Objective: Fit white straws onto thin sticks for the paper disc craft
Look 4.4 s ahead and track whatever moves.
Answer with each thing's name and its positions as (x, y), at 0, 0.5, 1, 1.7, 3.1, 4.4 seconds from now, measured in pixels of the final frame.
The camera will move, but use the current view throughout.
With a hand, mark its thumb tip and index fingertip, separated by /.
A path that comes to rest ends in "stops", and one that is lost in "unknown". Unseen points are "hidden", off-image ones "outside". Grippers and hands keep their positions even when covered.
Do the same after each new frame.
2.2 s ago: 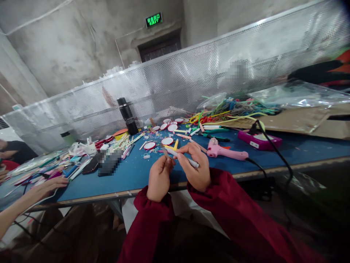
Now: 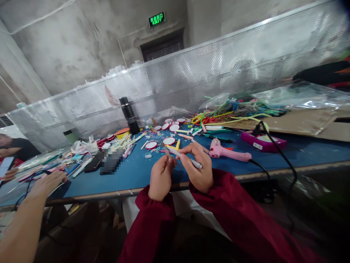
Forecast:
right hand: (183, 154)/(180, 156) (183, 154)/(180, 156) (183, 154)/(180, 156) (182, 155)/(179, 158) (182, 154)/(179, 157) (173, 154)/(174, 149)

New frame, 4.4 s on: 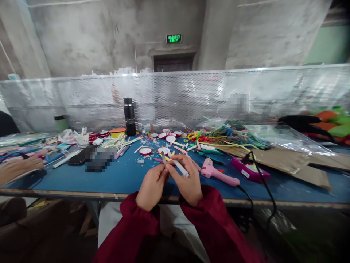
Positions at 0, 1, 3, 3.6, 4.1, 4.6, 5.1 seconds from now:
white marker with pink tip: (178, 166) (182, 166) (183, 168) (183, 166) (183, 166) (177, 173) (175, 172)
right hand: (169, 164)/(171, 159) (170, 163)/(175, 161) (171, 164)/(175, 161) (172, 163)/(176, 160) (180, 159)/(172, 156) (175, 168)/(172, 169) (173, 168)/(169, 169)

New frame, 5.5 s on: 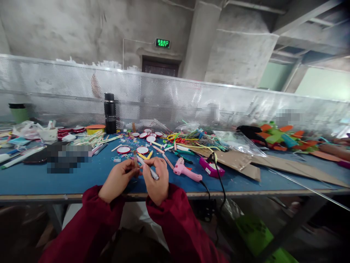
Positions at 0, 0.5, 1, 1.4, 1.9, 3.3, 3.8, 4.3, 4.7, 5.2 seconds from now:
thin wooden craft stick: (136, 164) (136, 163) (136, 163) (136, 163) (136, 162) (144, 159) (144, 158) (144, 158) (141, 159) (136, 164)
right hand: (146, 165)/(143, 165) (146, 165)/(143, 166) (146, 164)/(143, 165) (146, 164)/(143, 166) (145, 164)/(143, 166) (143, 159)/(144, 165) (143, 158)/(143, 165) (142, 158)/(143, 166) (142, 158)/(140, 163) (145, 163)/(143, 165)

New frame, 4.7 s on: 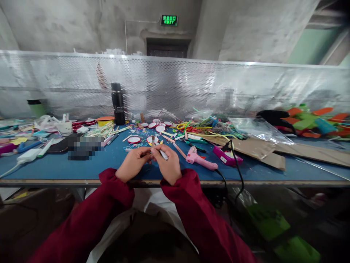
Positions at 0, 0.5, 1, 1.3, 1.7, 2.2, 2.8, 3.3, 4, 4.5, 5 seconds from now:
left hand: (155, 154)/(157, 157) (154, 157)/(150, 160) stops

